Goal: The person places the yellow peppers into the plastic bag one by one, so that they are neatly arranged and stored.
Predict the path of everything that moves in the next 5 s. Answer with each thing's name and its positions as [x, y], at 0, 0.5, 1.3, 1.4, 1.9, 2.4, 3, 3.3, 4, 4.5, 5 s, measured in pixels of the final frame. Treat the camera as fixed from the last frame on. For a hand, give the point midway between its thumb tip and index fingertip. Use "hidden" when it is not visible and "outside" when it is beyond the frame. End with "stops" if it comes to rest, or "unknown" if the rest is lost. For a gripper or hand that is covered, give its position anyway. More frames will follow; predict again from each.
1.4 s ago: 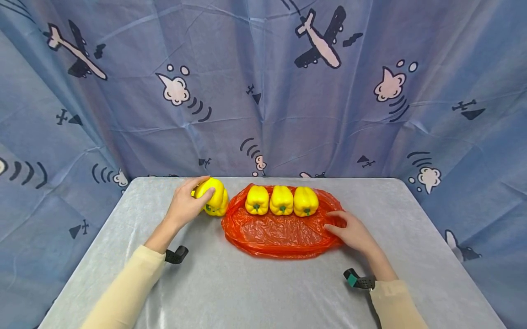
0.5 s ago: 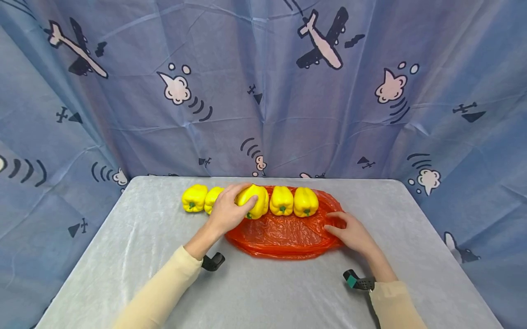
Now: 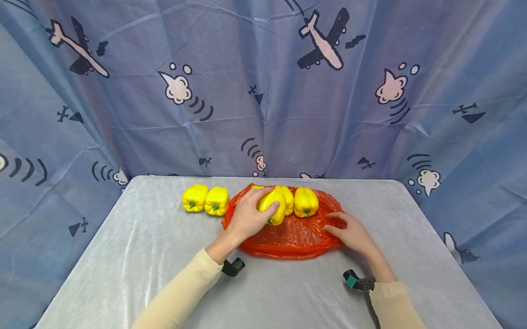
yellow bell pepper: [272, 207] [291, 219] [299, 228] [299, 228] stops
left hand: [285, 196] [303, 207] [311, 215] [312, 216] [311, 221] [313, 218] [306, 217] [291, 212] [246, 194] [222, 184] [208, 182]

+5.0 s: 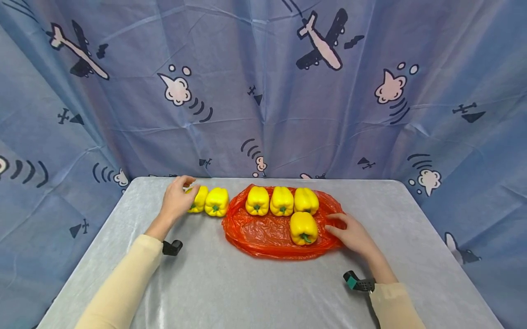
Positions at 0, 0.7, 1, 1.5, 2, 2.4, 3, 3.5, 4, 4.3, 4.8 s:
yellow bell pepper: [196, 199] [196, 199] [196, 199] [195, 199] [193, 195] [193, 190] [202, 187] [215, 189] [232, 195] [240, 200] [255, 211]
left hand: [208, 183] [208, 188] [208, 189] [207, 189] [204, 184] [205, 180] [215, 177] [229, 179] [245, 185] [254, 191] [268, 200]

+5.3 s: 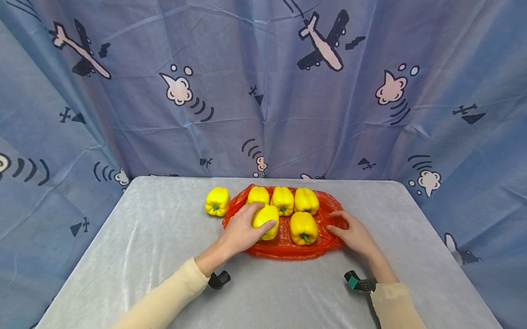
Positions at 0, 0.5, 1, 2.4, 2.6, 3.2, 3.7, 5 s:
yellow bell pepper: [265, 222] [273, 227] stops
left hand: [279, 212] [285, 217] [287, 216] [265, 200] [257, 197] [239, 187] [230, 185] [232, 190]

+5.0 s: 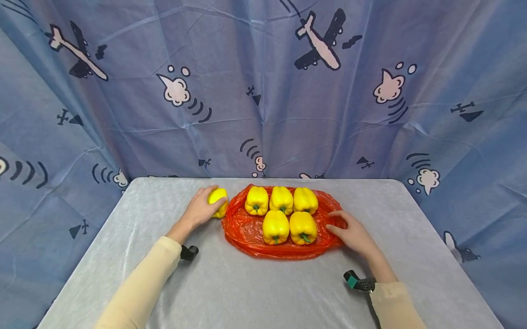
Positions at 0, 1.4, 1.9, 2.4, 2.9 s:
yellow bell pepper: [217, 203] [222, 199] [232, 203] [244, 213] [247, 220]
left hand: [231, 191] [235, 187] [247, 193] [258, 201] [262, 209]

